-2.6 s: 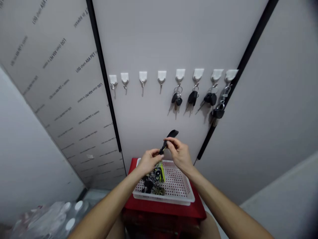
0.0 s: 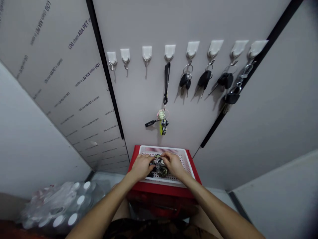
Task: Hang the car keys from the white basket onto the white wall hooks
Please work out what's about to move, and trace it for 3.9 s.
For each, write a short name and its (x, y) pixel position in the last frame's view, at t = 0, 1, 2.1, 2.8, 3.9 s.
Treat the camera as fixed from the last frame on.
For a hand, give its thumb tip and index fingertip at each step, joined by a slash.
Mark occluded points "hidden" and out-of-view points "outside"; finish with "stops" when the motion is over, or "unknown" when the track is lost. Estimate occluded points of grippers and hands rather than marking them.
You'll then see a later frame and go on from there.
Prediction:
key bunch with gold oval pendant: (161, 169) (150, 156) (146, 93) stops
black car key bunch: hidden (143, 168) (143, 168) (143, 166) (141, 158)
left hand: (154, 166)/(156, 161) (149, 138)/(150, 139) (140, 75)/(141, 72) (141, 163)/(145, 159) (143, 155)/(146, 154)
right hand: (163, 157)/(160, 159) (160, 141)/(156, 137) (146, 70)/(144, 67) (147, 166)/(147, 166) (147, 153)/(145, 153)

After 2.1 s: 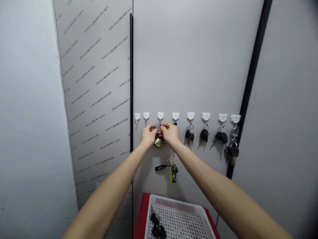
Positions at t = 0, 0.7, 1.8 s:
black car key bunch: (155, 221) (154, 225) (155, 210)
left hand: (156, 130)/(157, 127) (151, 220)/(156, 215) (155, 207)/(158, 207)
right hand: (161, 127)/(159, 125) (158, 227)/(158, 228) (159, 204)/(157, 205)

